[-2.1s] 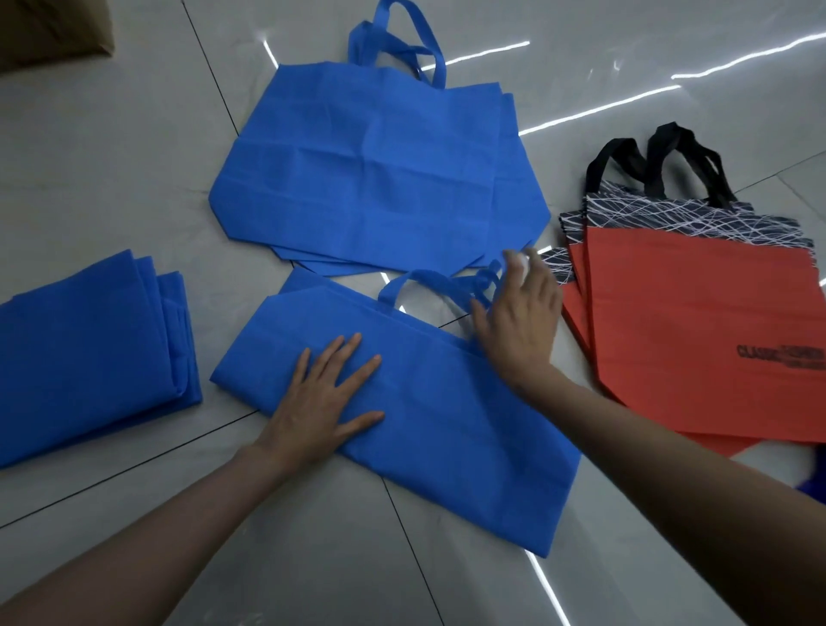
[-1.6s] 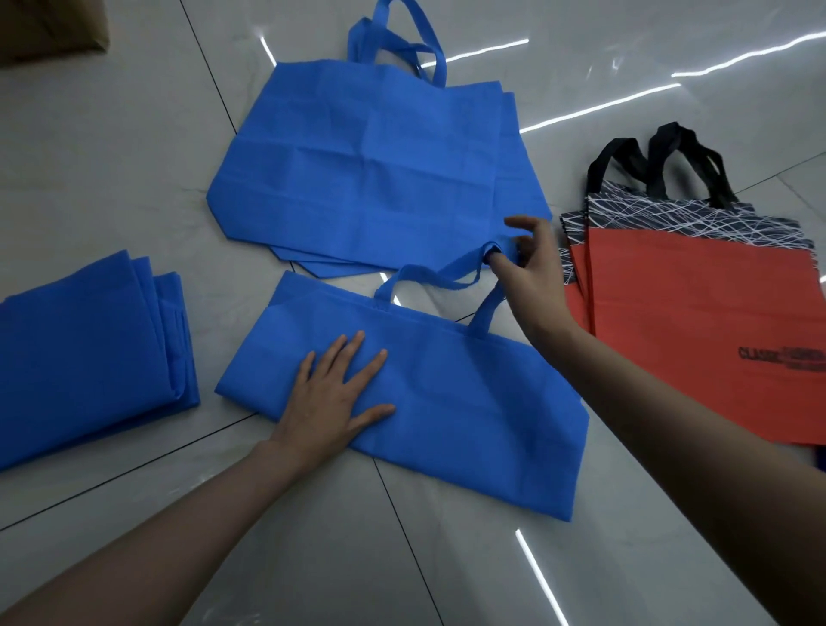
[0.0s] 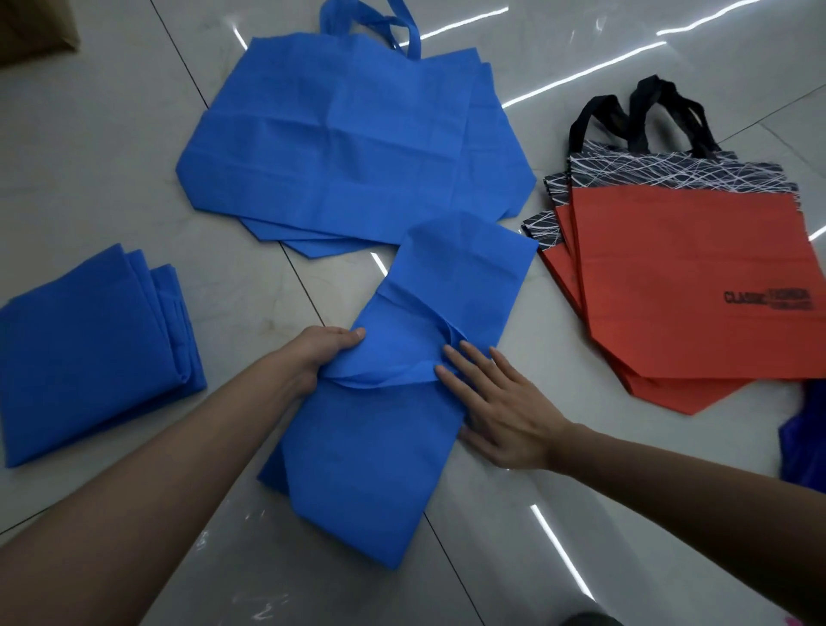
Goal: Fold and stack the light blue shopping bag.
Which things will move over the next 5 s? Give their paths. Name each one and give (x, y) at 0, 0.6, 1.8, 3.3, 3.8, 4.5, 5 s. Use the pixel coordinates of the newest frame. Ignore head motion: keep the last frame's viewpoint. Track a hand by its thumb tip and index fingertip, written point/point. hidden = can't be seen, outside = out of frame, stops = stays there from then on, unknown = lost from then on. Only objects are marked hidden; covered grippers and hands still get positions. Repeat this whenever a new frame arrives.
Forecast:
light blue shopping bag: (403, 381) (426, 374) (418, 343) (401, 347) (251, 298) (64, 347) (29, 323)
left hand: (369, 333)/(367, 346) (347, 372)/(377, 334) (369, 322)/(351, 290) (387, 358)/(367, 338) (228, 325)/(206, 287) (141, 359)/(95, 333) (141, 286)/(119, 263)
right hand: (457, 421)/(440, 361) (479, 373)/(461, 372) (431, 356)/(437, 330) (417, 329)/(416, 288) (354, 264)/(361, 279) (160, 333)/(194, 294) (343, 238)/(344, 226)

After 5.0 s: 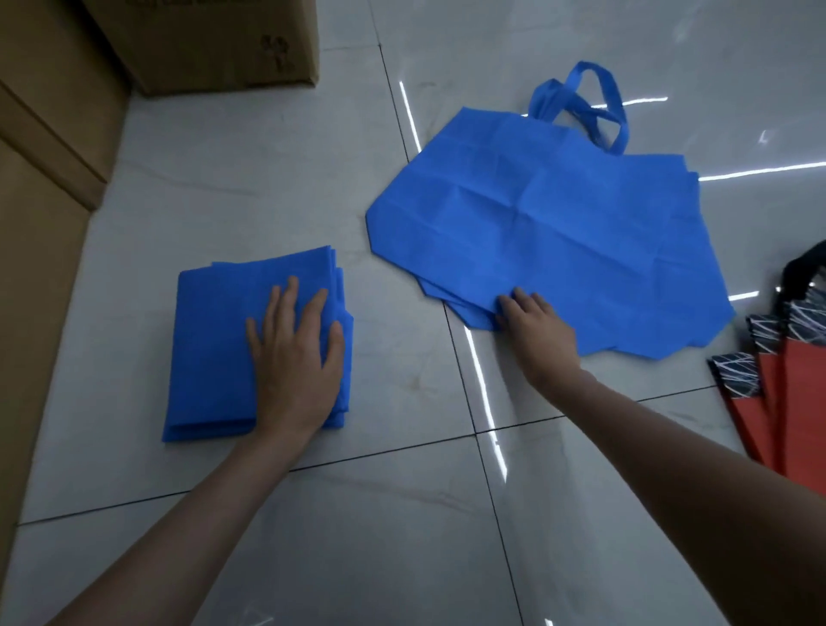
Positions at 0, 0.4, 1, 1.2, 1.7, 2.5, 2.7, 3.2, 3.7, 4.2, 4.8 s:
light blue shopping bag: (529, 219) (547, 267) (587, 376) (577, 370) (554, 404) (560, 451) (563, 450) (545, 445) (535, 440) stops
left hand: (331, 319)/(317, 290) (380, 374)/(360, 317) (396, 408)/(449, 401) (404, 420)/(440, 416) (399, 363)/(404, 374) (383, 396)/(396, 420) (403, 421)/(382, 435) (406, 420)/(369, 406) (495, 444)/(462, 394) (516, 436)/(511, 392) (487, 420)/(458, 371)
right hand: (507, 316)/(508, 302) (610, 369)/(585, 340) (700, 558)/(664, 520) (740, 534)/(710, 485) (723, 508)/(706, 462) (739, 457)/(777, 484) (746, 449)/(790, 485) (707, 443)/(735, 463) (542, 465)/(535, 424) (539, 420)/(539, 378) (656, 403)/(679, 373)

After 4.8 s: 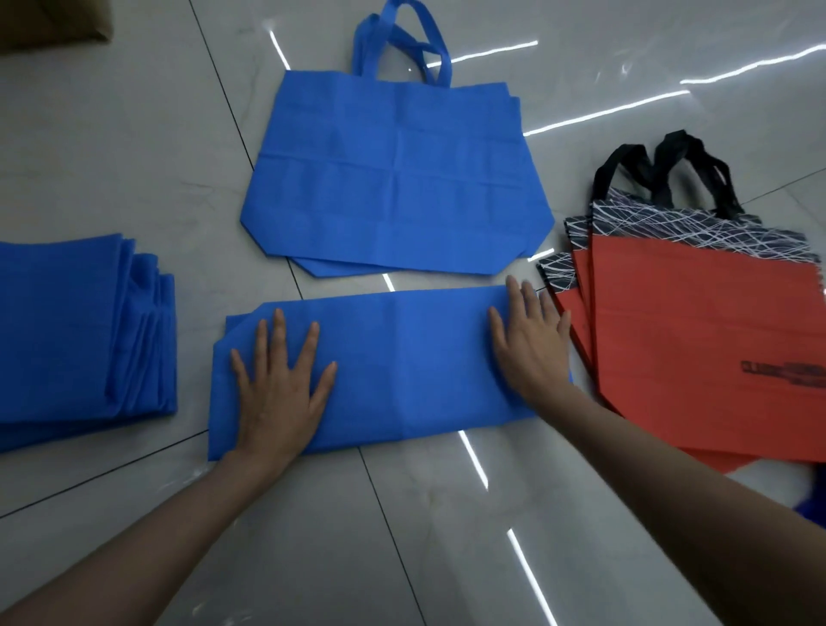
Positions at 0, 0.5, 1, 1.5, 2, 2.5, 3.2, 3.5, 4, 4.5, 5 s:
light blue shopping bag: (394, 368) (379, 391) (374, 425) (358, 449) (377, 479) (400, 456) (390, 433) (386, 427) (384, 429) (393, 459) (392, 448)
left hand: (336, 360)/(308, 321) (399, 425)/(364, 325) (355, 441)/(336, 439) (348, 449)/(331, 448) (362, 449)/(363, 339) (342, 410)/(309, 345) (304, 386)/(321, 383) (359, 429)/(311, 376) (304, 391)/(291, 354) (358, 428)/(350, 398) (371, 451)/(362, 401)
right hand: (490, 312)/(510, 282) (501, 319)/(516, 339) (457, 388)/(437, 375) (406, 362)/(409, 348) (411, 388)/(420, 410) (456, 309)/(463, 275) (431, 345)/(427, 280) (439, 410)/(425, 407) (425, 460)/(406, 429) (428, 405)/(432, 389) (391, 438)/(399, 385)

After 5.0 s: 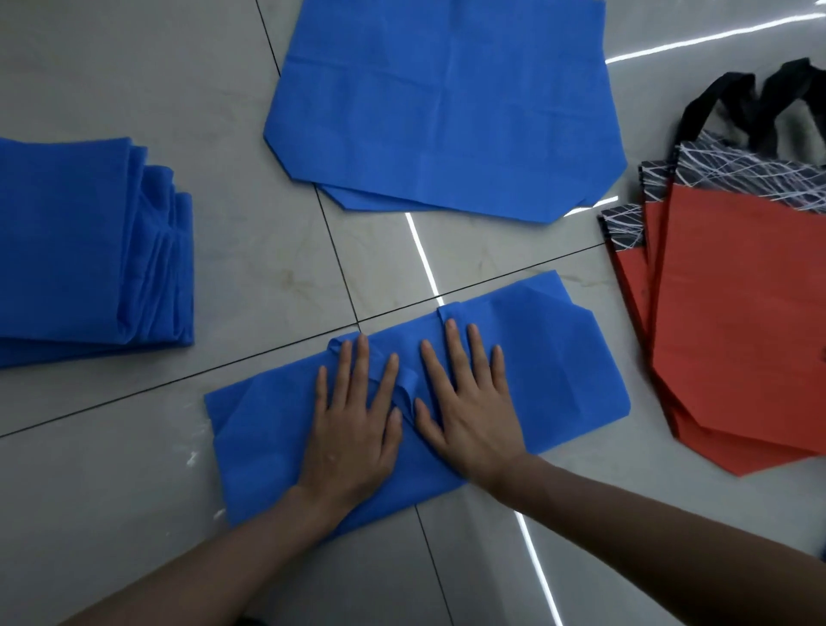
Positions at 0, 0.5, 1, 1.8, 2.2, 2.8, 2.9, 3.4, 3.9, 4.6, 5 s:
light blue shopping bag: (416, 403) (407, 368) (409, 370) (405, 369) (399, 365) (417, 372) (415, 362) (406, 355) (417, 356) (487, 283) (486, 316)
left hand: (394, 403)/(387, 351) (396, 346)/(395, 301) (386, 369)/(372, 310) (326, 373)/(289, 319) (317, 322)/(291, 277) (338, 307)/(319, 298) (337, 307)/(318, 302) (330, 328)/(321, 333) (335, 358)/(348, 368) (430, 272)/(400, 265) (446, 285)/(440, 259)
right hand: (416, 392)/(428, 338) (526, 339)/(538, 295) (527, 324)/(536, 276) (424, 370)/(457, 307) (406, 251)/(458, 167) (439, 184)/(431, 176) (430, 178)/(415, 152) (474, 379)/(440, 350) (444, 427)/(454, 357) (526, 336)/(547, 332) (558, 299)/(596, 285)

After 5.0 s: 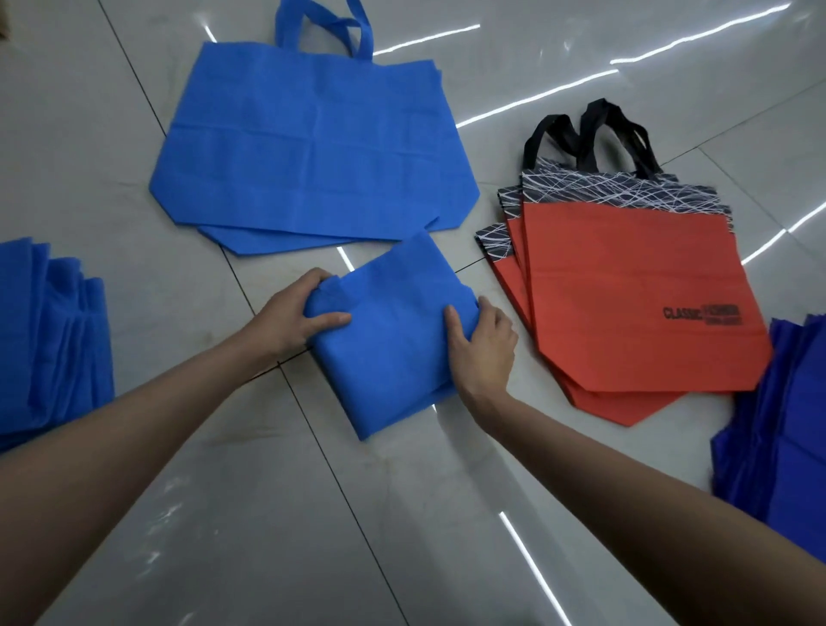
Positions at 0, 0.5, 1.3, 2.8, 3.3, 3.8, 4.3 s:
light blue shopping bag: (394, 336) (392, 356) (363, 360) (206, 281) outside outside outside
light blue shopping bag: (310, 139) (310, 139) (310, 139) (310, 139) (310, 139) (299, 145) (305, 220)
left hand: (352, 315)/(342, 294) (351, 315)/(340, 335) (358, 346)/(336, 311) (93, 307)/(79, 257) (30, 359)/(1, 332) (96, 366)/(32, 324) (103, 349)/(17, 295)
right hand: (449, 309)/(482, 292) (461, 354)/(472, 311) (369, 337)/(375, 298) (266, 287)/(285, 282) (52, 308)/(95, 307) (295, 236)/(291, 215) (328, 300)/(315, 294)

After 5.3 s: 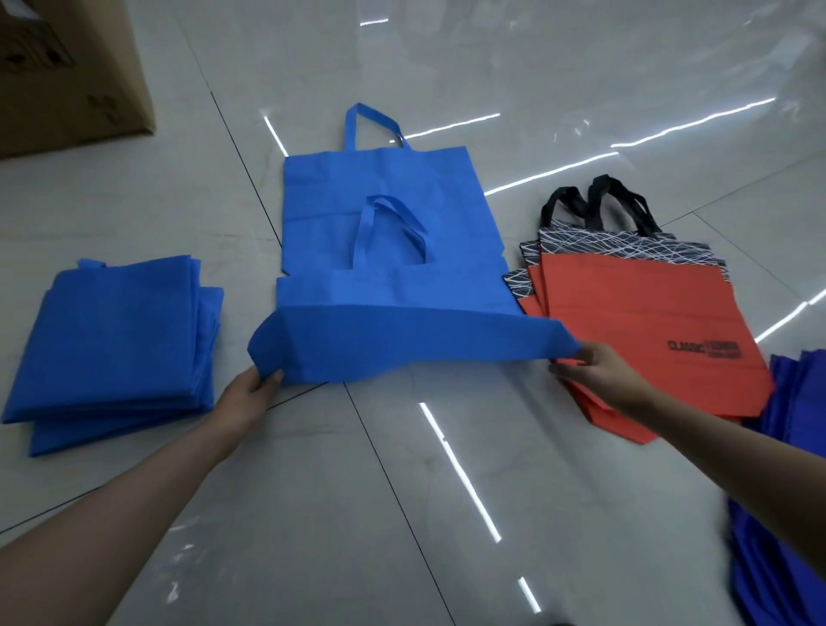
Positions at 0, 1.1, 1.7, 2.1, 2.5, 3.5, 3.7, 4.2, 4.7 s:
light blue shopping bag: (407, 323) (394, 359) (394, 365) (395, 358) (395, 357) (427, 315) (442, 309) (440, 326) (430, 365)
left hand: (282, 366)/(286, 359) (368, 366)/(355, 333) (355, 351)/(344, 324) (354, 351)/(343, 327) (356, 343)/(341, 315) (346, 363)/(352, 337) (377, 326)/(373, 320) (409, 326)/(394, 305) (399, 351)/(402, 330)
right hand: (549, 369)/(538, 357) (393, 380)/(393, 347) (415, 284)/(437, 264) (417, 268)/(408, 246) (415, 420)/(414, 384) (448, 348)/(449, 381) (473, 335)/(487, 338) (479, 348)/(504, 332) (461, 327)/(471, 297)

